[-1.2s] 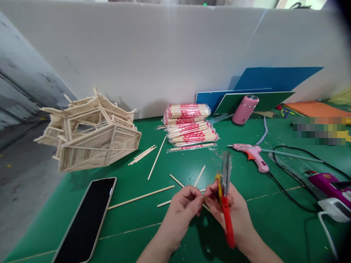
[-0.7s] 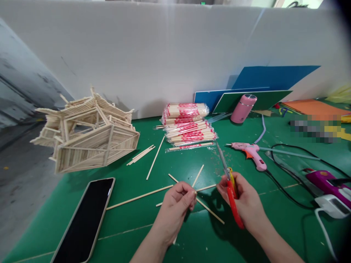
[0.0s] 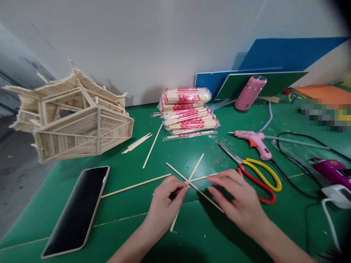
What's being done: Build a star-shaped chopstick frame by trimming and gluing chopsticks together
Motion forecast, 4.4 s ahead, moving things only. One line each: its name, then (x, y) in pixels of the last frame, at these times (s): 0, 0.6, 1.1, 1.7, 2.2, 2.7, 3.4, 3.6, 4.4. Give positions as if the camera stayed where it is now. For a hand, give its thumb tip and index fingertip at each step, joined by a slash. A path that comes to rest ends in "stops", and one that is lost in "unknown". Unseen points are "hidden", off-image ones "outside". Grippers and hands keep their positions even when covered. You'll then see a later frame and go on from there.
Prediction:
left hand: (187, 187)/(190, 192) (185, 186)/(190, 191) (189, 200)/(191, 196) (187, 199)/(190, 200) stops
right hand: (218, 187)/(212, 178) (193, 188)/(188, 187) (194, 188)/(193, 193) (193, 186)/(189, 186) (192, 186)/(188, 189) (192, 185)/(188, 189) (193, 185)/(191, 188) (193, 187)/(189, 190) (195, 193)/(194, 198)

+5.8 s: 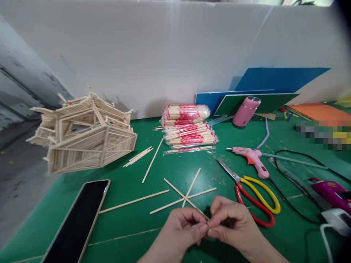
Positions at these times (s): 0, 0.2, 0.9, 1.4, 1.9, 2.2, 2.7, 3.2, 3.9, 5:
scissors with red and yellow handles: (242, 182) (242, 182) (243, 183) (201, 187) (199, 192) (200, 197) (202, 200) (204, 196) (210, 216) (213, 220)
tiny cut chopstick piece: (207, 226) (202, 212) (189, 209) (185, 204) (185, 207) (188, 211) (188, 211) (186, 206) (176, 209) (179, 212)
left hand: (210, 227)/(206, 232) (204, 212)/(201, 219) (188, 209)/(186, 215) (184, 204)/(184, 212) (185, 205)/(184, 215) (188, 210)/(183, 218) (188, 211)/(185, 215) (186, 208)/(183, 213) (178, 206)/(175, 208) (181, 212)/(180, 210)
right hand: (208, 236)/(208, 230) (229, 203)/(223, 195) (248, 198)/(251, 186) (185, 206)/(195, 192) (181, 217)/(195, 195) (183, 225)/(195, 200) (184, 218)/(197, 199) (190, 213)/(200, 195) (209, 239)/(210, 204) (215, 241)/(212, 215)

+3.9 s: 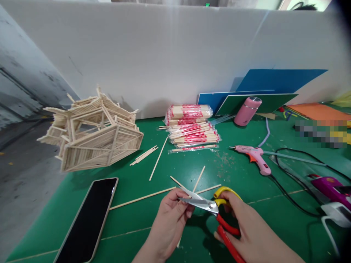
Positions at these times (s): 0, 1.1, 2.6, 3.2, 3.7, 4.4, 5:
scissors with red and yellow handles: (217, 210) (221, 213) (221, 218) (220, 218) (220, 221) (220, 220) (218, 218)
left hand: (189, 199)/(186, 201) (192, 205)/(191, 203) (197, 208)/(195, 212) (196, 207)/(196, 211) (196, 208)/(194, 210) (197, 207)/(193, 211) (194, 204)/(193, 209)
right hand: (218, 230)/(217, 198) (224, 232)/(219, 209) (222, 243)/(220, 212) (221, 236)/(220, 218) (225, 245)/(219, 219) (226, 243)/(221, 221) (216, 243)/(220, 217)

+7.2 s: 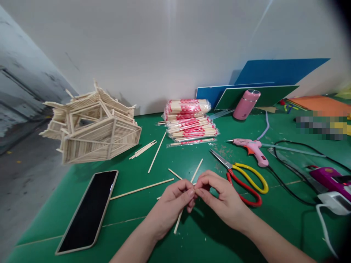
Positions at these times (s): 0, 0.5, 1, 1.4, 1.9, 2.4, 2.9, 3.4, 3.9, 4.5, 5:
left hand: (195, 189)/(196, 198) (186, 198)/(188, 199) (189, 203)/(191, 199) (190, 203)/(190, 200) (188, 200)/(190, 197) (189, 202)/(192, 197) (190, 203)/(193, 194) (188, 202)/(191, 196) (188, 201)/(192, 196) (197, 192)/(200, 195) (198, 191)/(198, 200)

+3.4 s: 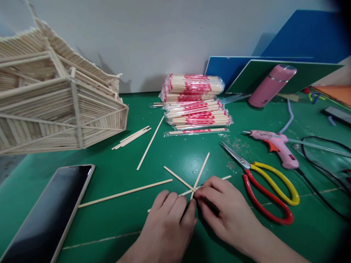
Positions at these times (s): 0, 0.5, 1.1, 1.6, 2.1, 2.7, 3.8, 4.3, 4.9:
scissors with red and yellow handles: (251, 169) (251, 169) (251, 169) (251, 169) (251, 169) (251, 169) (251, 169) (246, 167) (236, 201)
tiny cut chopstick piece: (194, 194) (196, 195) (213, 215) (212, 214) (211, 209) (208, 209) (206, 206) (199, 201) (204, 197)
left hand: (191, 216)/(195, 206) (193, 218)/(198, 208) (216, 219)/(219, 222) (217, 217)/(213, 229) (213, 216)/(212, 217) (209, 218)/(214, 222) (206, 209)/(204, 215) (197, 200)/(198, 212) (204, 195)/(204, 213)
right hand: (204, 201)/(196, 202) (204, 200)/(200, 205) (220, 218)/(216, 218) (219, 214)/(212, 215) (219, 211)/(212, 213) (217, 214)/(210, 216) (234, 194)/(223, 185) (269, 182)/(265, 173) (268, 246)/(252, 203)

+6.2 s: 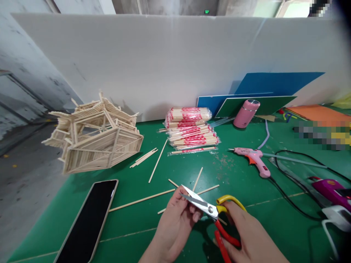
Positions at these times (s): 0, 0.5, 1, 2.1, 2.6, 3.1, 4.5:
scissors with red and yellow handles: (217, 215) (216, 214) (216, 214) (224, 201) (224, 197) (221, 198) (220, 208)
tiny cut chopstick piece: (186, 195) hidden hidden (199, 206) (199, 204) (192, 197) (190, 196)
left hand: (188, 194)/(188, 201) (186, 193)/(187, 198) (187, 193)/(188, 199) (199, 202)/(197, 212) (200, 203)/(198, 211) (191, 193)/(190, 202) (190, 195)/(189, 199)
right hand: (221, 235)/(219, 214) (221, 234)/(217, 212) (221, 233)/(218, 213) (201, 208)/(211, 196) (200, 209)/(210, 196) (224, 211)/(222, 197) (224, 224)/(223, 207)

